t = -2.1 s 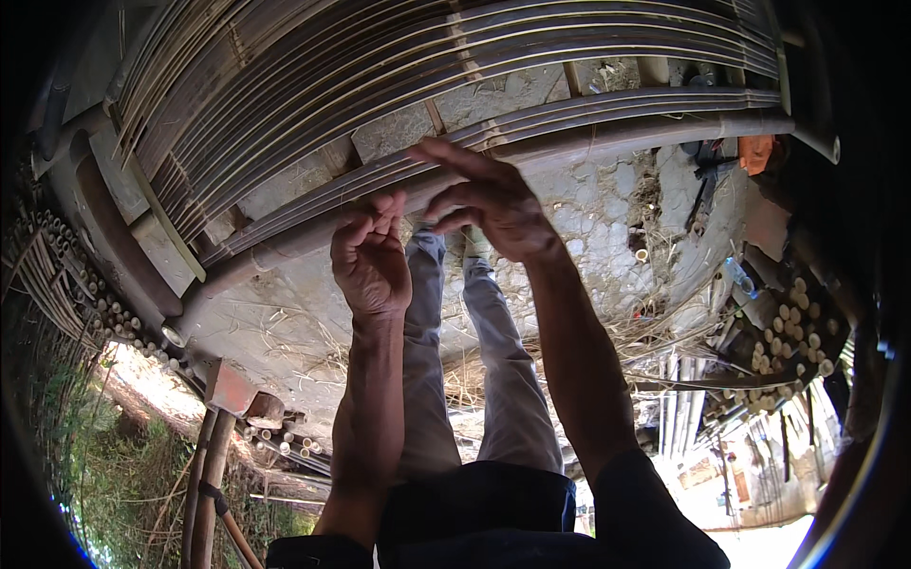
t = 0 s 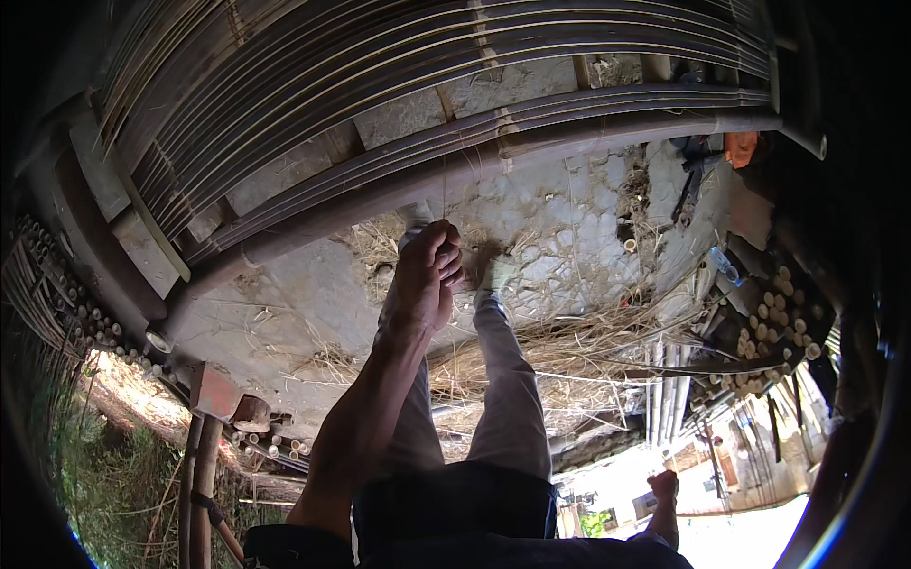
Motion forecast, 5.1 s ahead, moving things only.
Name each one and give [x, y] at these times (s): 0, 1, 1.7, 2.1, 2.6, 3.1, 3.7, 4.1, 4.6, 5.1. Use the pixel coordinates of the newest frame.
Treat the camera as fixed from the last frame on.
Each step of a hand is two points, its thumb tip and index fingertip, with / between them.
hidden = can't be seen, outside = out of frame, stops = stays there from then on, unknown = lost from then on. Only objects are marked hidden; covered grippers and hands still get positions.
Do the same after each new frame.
thin rattan binding strand: [446, 211] hidden [499, 201] [534, 100] [525, 90] [535, 167] hidden hidden hidden hidden
left hand: [451, 234]/[459, 248] [430, 161]/[422, 144] [458, 129]/[440, 107] [455, 127]/[445, 126] [455, 122]/[442, 121] [453, 122]/[444, 125] [431, 131]/[416, 109] [321, 193]/[301, 186] [537, 273]/[528, 268] [232, 224]/[216, 203]
right hand: [640, 487]/[653, 481] [636, 311]/[640, 309] [547, 271]/[550, 280] [693, 91]/[643, 69] [679, 73]/[651, 41] [619, 206]/[624, 215] [679, 213]/[654, 201] [543, 318]/[542, 310] [393, 281]/[388, 280] [413, 224]/[396, 220]

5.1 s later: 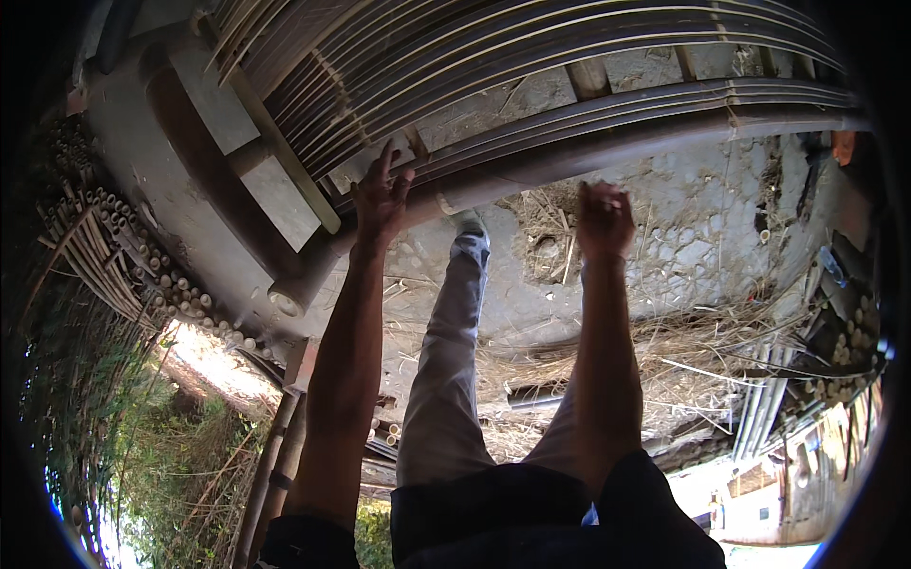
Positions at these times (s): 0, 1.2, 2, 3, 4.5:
thin rattan binding strand: hidden [529, 146] [455, 176] hidden [357, 247]
left hand: [412, 172]/[390, 147] [438, 162]/[438, 160] [432, 162]/[430, 154] [387, 148]/[394, 148] [275, 278]/[293, 235]
right hand: [624, 192]/[611, 186] [698, 118]/[659, 68] [544, 252]/[560, 216] [790, 380]/[785, 384] [393, 243]/[377, 220]

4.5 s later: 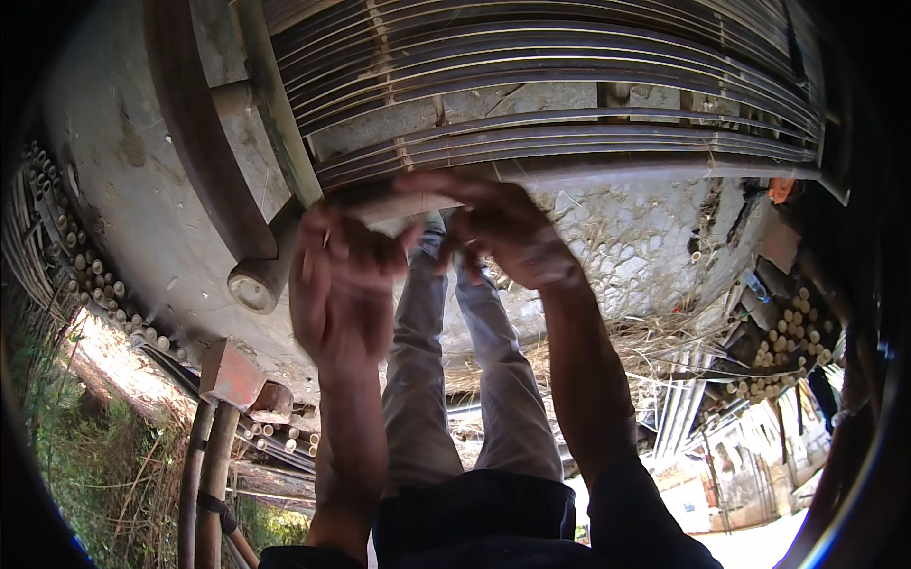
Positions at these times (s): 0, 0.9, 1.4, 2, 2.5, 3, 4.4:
thin rattan binding strand: [420, 220] [448, 161] [455, 168] [464, 181] [469, 187] hidden hidden
long dark bamboo slat: [669, 117] [673, 111] [673, 117] [672, 114] [681, 121] [701, 115] [654, 119]
left hand: [303, 248]/[339, 190] [425, 127]/[418, 106] [439, 133]/[434, 136] [445, 138]/[434, 141] [438, 141]/[424, 139] [668, 133]/[666, 108] [632, 117]/[624, 104]
right hand: [456, 223]/[425, 194] [631, 465]/[646, 445] [453, 199]/[465, 203] [514, 252]/[520, 254] [528, 307]/[530, 268] [702, 184]/[667, 154] [660, 108]/[652, 120]

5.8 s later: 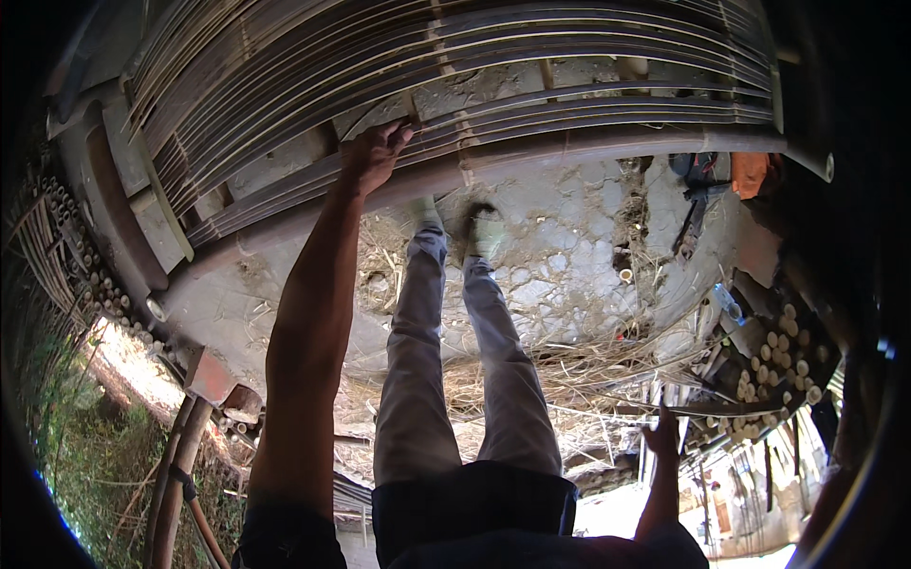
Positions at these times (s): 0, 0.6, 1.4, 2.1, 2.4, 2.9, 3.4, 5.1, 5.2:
thin rattan binding strand: [463, 185] hidden hidden hidden [442, 158] [398, 152] [422, 171] hidden hidden
long dark bamboo slat: [448, 117] [479, 114] [480, 104] [445, 122] [435, 123] [434, 124] [440, 121] [513, 105] [495, 113]
left hand: [409, 131]/[400, 120] [400, 137]/[394, 137] [382, 139]/[374, 139] [412, 136]/[410, 137] [416, 135]/[411, 139] [417, 135]/[409, 143] [416, 129]/[402, 142] [517, 117]/[505, 110] [525, 120]/[514, 112]
right hand: [643, 433]/[664, 409] [731, 179]/[745, 161] [733, 105]/[736, 99] [436, 171]/[453, 159] [456, 176]/[481, 167] [539, 115]/[480, 156] [467, 252]/[468, 243] [602, 95]/[599, 97] [577, 99]/[576, 99]

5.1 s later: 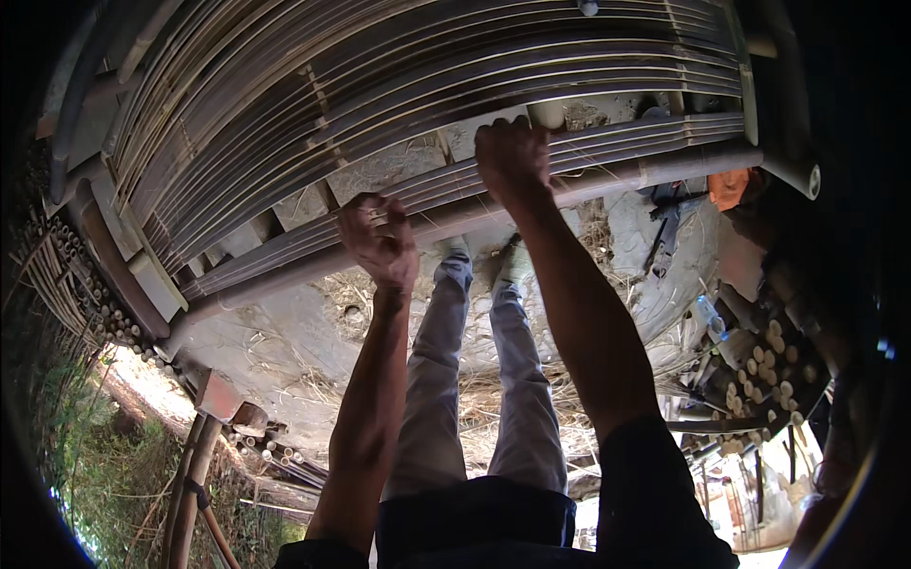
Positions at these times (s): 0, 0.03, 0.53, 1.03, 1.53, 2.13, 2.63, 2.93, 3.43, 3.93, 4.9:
long dark bamboo slat: [384, 191] [376, 193] [488, 144] stops
thin rattan binding strand: hidden hidden [440, 154] [434, 197] [459, 209] [476, 218] [445, 219] [500, 140] [489, 200] hidden hidden
left hand: [399, 194]/[386, 189] [404, 198]/[393, 192] [429, 158]/[427, 157] [338, 213]/[361, 185] [507, 245]/[513, 236] [420, 160]/[404, 136] [429, 167]/[428, 167] [442, 167]/[435, 171] [435, 174]/[424, 181] [413, 163]/[397, 155] [626, 110]/[602, 112]
right hand: [499, 141]/[500, 141] [476, 148]/[478, 146] [451, 154]/[452, 150] [512, 177]/[494, 143] [732, 359]/[736, 335] [622, 371]/[629, 348] [438, 253]/[446, 266] [579, 130]/[581, 120] [552, 239]/[553, 239] [657, 195]/[623, 197] [682, 261]/[681, 263]

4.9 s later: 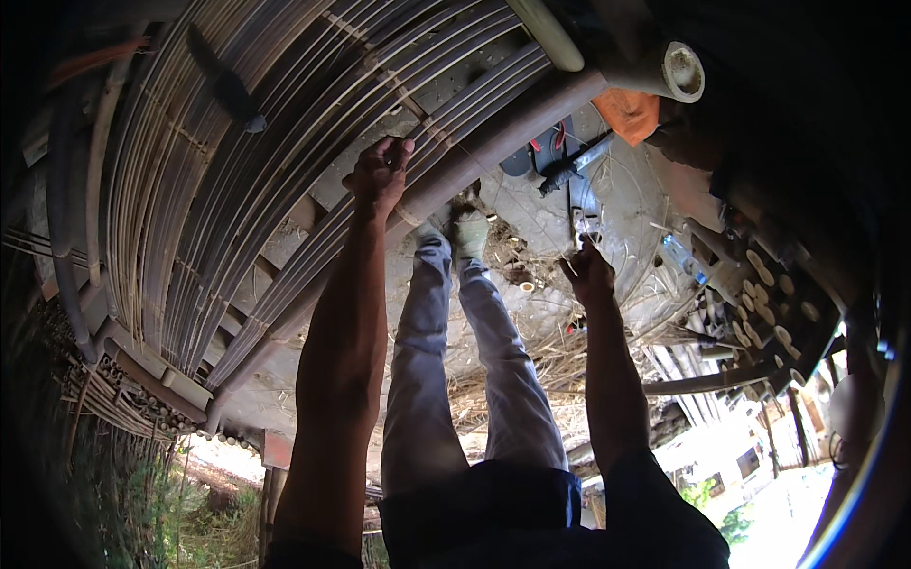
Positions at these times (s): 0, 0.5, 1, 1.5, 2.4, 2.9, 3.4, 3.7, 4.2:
thin rattan binding strand: [477, 185] [517, 221] [616, 59] [470, 154] [483, 177] [483, 147] [449, 161] [486, 95] [441, 193]
left hand: [411, 142]/[404, 150] [417, 146]/[407, 149] [418, 147]/[410, 153] [419, 126]/[414, 133] [343, 174]/[359, 149] [431, 126]/[423, 118] [422, 132]/[427, 139] [428, 131]/[422, 135] [426, 130]/[422, 127]
right hand: [588, 246]/[586, 249] [694, 339]/[693, 344] [463, 102]/[477, 93] [421, 119]/[416, 129] [608, 224]/[601, 218] [691, 426]/[699, 408] [433, 193]/[458, 224] [591, 26]/[548, 32] [463, 261]/[481, 271]

